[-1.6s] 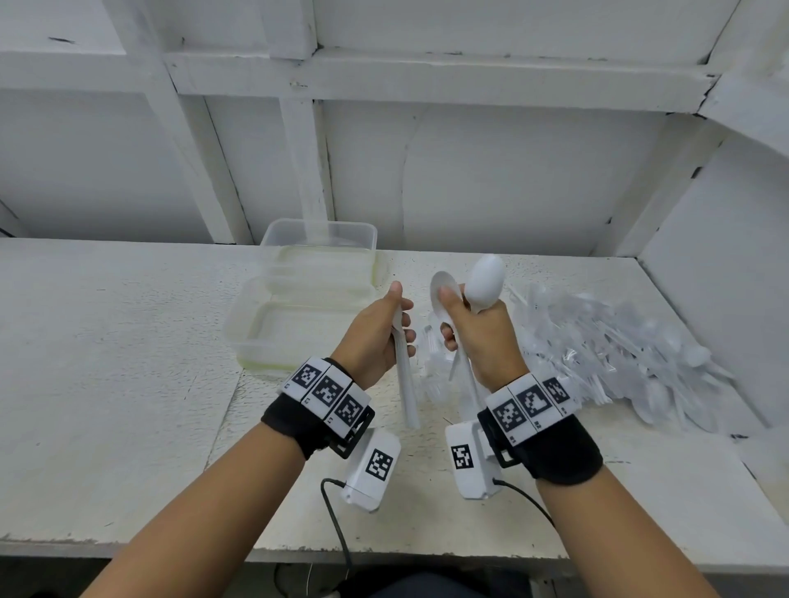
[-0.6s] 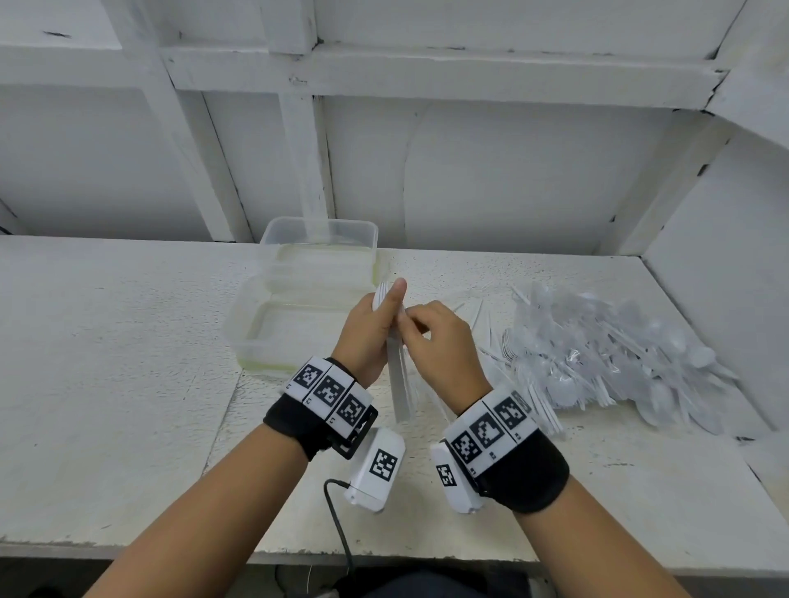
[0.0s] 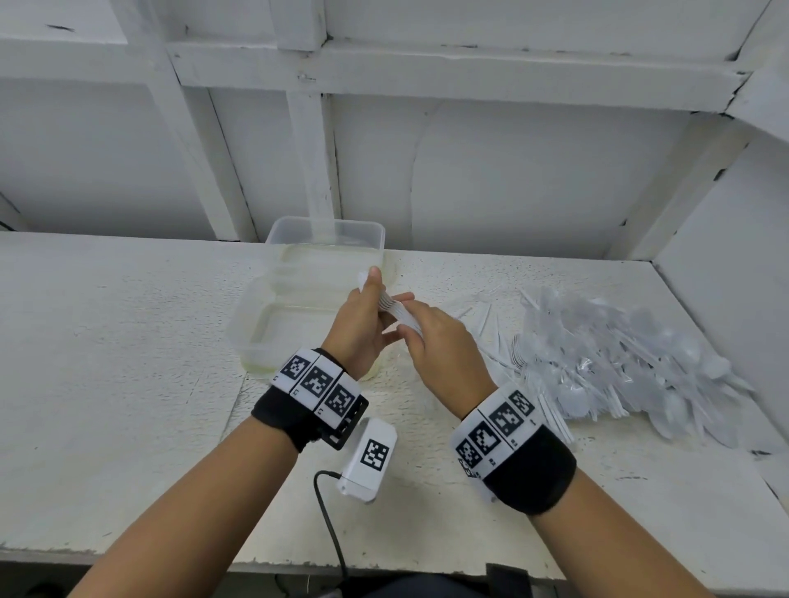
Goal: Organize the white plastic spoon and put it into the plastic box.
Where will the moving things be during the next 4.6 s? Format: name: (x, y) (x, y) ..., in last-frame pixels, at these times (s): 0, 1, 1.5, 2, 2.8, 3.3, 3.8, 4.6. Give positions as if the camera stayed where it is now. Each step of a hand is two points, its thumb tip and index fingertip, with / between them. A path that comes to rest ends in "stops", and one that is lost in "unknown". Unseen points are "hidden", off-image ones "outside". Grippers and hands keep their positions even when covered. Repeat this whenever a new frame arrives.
stack of white plastic spoons: (397, 311) (285, 339) (282, 341) (287, 340) (297, 338) stops
left hand: (376, 267)/(392, 285) (252, 290)/(253, 300) (252, 291)/(253, 296) (333, 263)/(338, 259) (442, 316)/(443, 319) (434, 323)/(429, 328) (440, 315)/(434, 327) (433, 236)/(428, 235)
right hand: (400, 318)/(398, 291) (304, 346)/(305, 338) (303, 348)/(305, 340) (389, 301)/(386, 288) (533, 341)/(524, 341) (490, 312)/(480, 314) (469, 315)/(471, 318) (497, 313)/(500, 318)

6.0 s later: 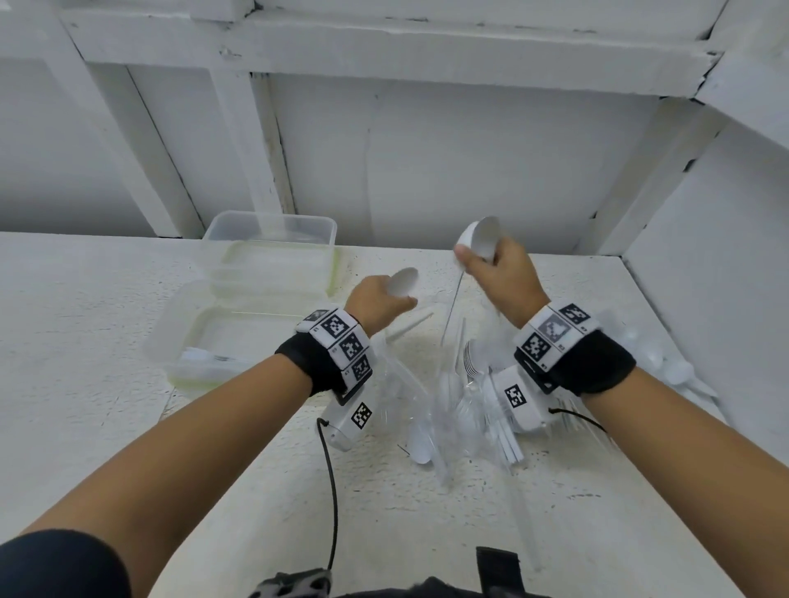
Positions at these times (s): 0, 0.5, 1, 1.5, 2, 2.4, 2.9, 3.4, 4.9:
white plastic spoon: (394, 291) (453, 328) (460, 324) (453, 326) (432, 285) (382, 252) (376, 270) (398, 315) (413, 272)
bunch of white plastic spoons: (476, 249) (493, 256) (492, 263) (493, 280) (497, 288) (468, 318) (457, 332) (513, 307) (486, 291)
white plastic spoon: hidden hidden hidden hidden (439, 324) (417, 285) (412, 294) (399, 346) hidden
left hand: (415, 295)/(404, 295) (456, 329)/(449, 328) (468, 328)/(444, 341) (456, 327)/(438, 338) (439, 298)/(436, 304) (403, 262)/(412, 261) (400, 245)/(410, 276) (421, 269)/(420, 300) (431, 281)/(426, 287)
right hand: (455, 243)/(460, 251) (476, 265)/(474, 244) (483, 267)/(482, 269) (488, 288)/(482, 297) (484, 301)/(491, 314) (472, 344)/(487, 354) (461, 357)/(474, 366) (504, 287)/(495, 285) (459, 302)/(464, 301)

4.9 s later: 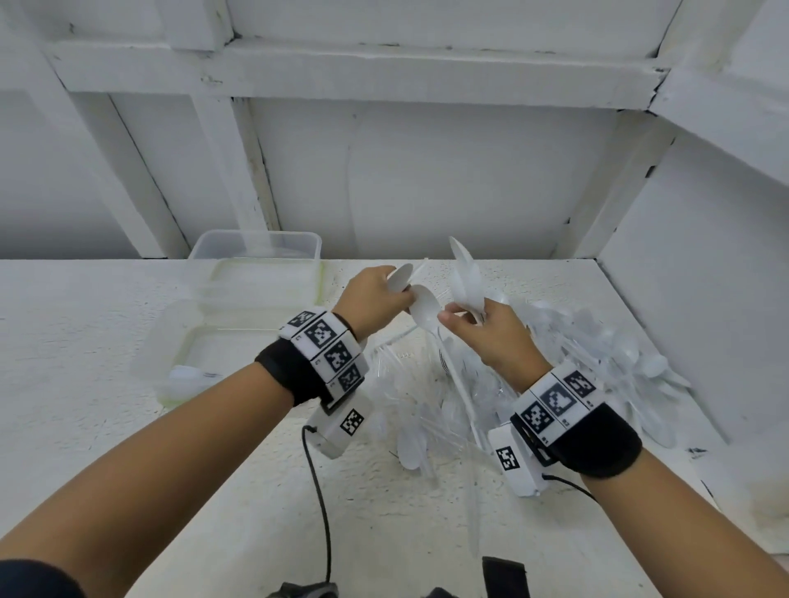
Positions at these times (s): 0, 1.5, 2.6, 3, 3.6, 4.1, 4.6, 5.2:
white plastic spoon: (396, 281) (306, 384) (302, 402) (298, 394) hidden hidden hidden hidden
bunch of white plastic spoons: (466, 296) (410, 304) (339, 308) (342, 325) (322, 364) (327, 367) (322, 364) (296, 322)
left hand: (414, 289)/(409, 295) (304, 389)/(347, 353) (295, 310)/(325, 328) (312, 317)/(323, 328) (296, 305)/(302, 312) (294, 309)/(302, 315) (282, 297)/(297, 314) (250, 278)/(266, 298)
right hand: (441, 308)/(445, 307) (378, 308)/(379, 314) (306, 326)/(328, 304) (301, 346)/(312, 349) (315, 345)/(305, 356) (326, 341)/(322, 333) (295, 347)/(298, 321) (288, 337)/(290, 308)

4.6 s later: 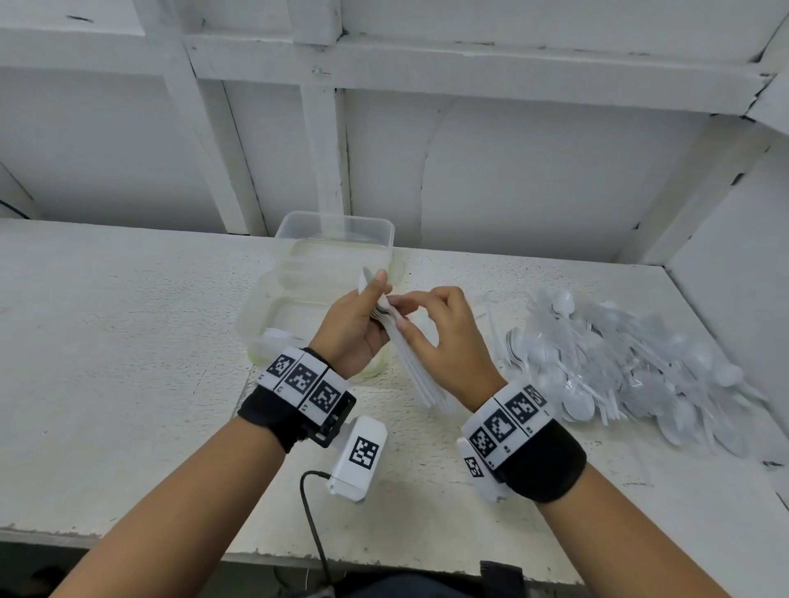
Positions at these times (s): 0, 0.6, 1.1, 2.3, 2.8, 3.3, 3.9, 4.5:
bunch of white plastic spoons: (401, 339) (373, 296) (329, 280) (303, 327) (318, 320) stops
white plastic spoon: hidden hidden hidden hidden (480, 418) (485, 426) (481, 378) (398, 332)
left hand: (383, 271)/(393, 288) (353, 251)/(364, 272) (281, 237)/(287, 247) (252, 286)/(247, 285) (433, 307)/(439, 309) (483, 440)/(496, 418) (491, 382)/(474, 385) (415, 309)/(413, 298)
right hand: (395, 316)/(394, 294) (380, 309)/(381, 283) (349, 289)/(342, 272) (321, 317)/(315, 312) (479, 320)/(469, 315) (518, 398)/(505, 386) (523, 392)/(511, 384) (507, 343)/(518, 350)

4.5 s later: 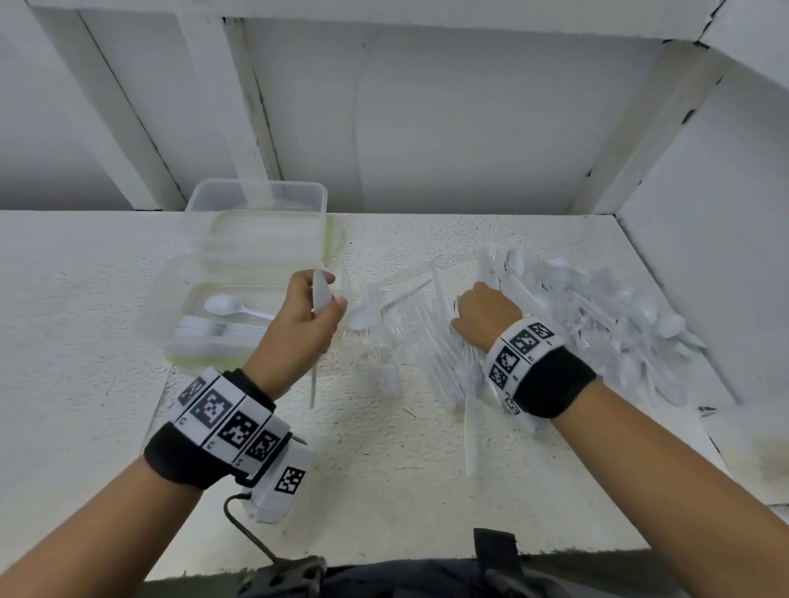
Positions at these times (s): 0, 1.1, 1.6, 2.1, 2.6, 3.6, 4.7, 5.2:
white plastic spoon: (318, 323) (377, 292) (377, 267) (327, 228) (322, 229) (441, 262) (321, 233) (316, 317)
white plastic spoon: (380, 308) (394, 294) (388, 292) (370, 256) (365, 261) (451, 300) (370, 296) (366, 302)
bunch of white plastic spoons: hidden (471, 277) (469, 276) (439, 301) (451, 283) (509, 270) (453, 249) (392, 290)
left hand: (340, 292)/(337, 279) (356, 310)/(364, 310) (362, 282)/(358, 290) (354, 241)/(336, 243) (357, 231)/(357, 248) (435, 285)/(438, 284) (347, 259)/(346, 267) (365, 278)/(360, 289)
right hand: (454, 313)/(466, 320) (470, 281)/(462, 275) (471, 280)/(465, 289) (449, 311)/(460, 322) (444, 292)/(460, 306) (493, 293)/(499, 308) (443, 261)/(442, 270) (377, 311)/(389, 333)

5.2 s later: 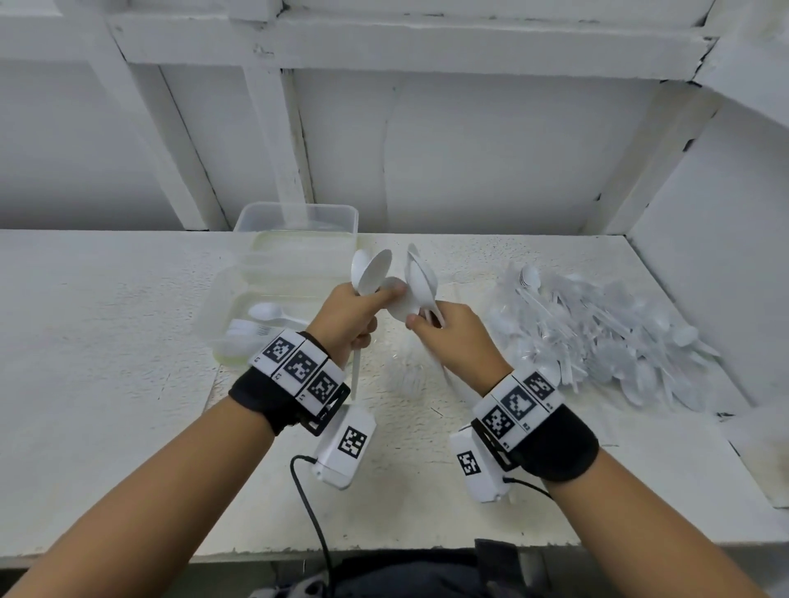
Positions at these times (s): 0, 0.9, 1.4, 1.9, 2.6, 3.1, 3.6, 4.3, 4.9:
white plastic spoon: (359, 314) (367, 351) (377, 352) (366, 343) (380, 354) (382, 359) (355, 350) hidden hidden
white plastic spoon: (402, 303) (389, 313) hidden hidden hidden hidden hidden hidden hidden
bunch of white plastic spoons: (424, 293) (419, 281) (413, 283) (402, 297) (393, 320) (413, 325) (438, 338) (382, 345) (390, 334)
left hand: (401, 283)/(394, 293) (373, 291)/(400, 311) (372, 274)/(413, 294) (344, 267)/(374, 291) (366, 302)/(382, 290) (370, 265)/(393, 287) (345, 298)/(344, 284) (355, 274)/(386, 297) (358, 269)/(401, 287)
right hand: (411, 312)/(421, 332) (384, 289)/(387, 299) (388, 303)/(397, 304) (395, 307)/(394, 316) (384, 323)/(379, 331) (395, 318)/(385, 342) (429, 309)/(407, 327) (385, 322)/(373, 312) (389, 329)/(375, 299)

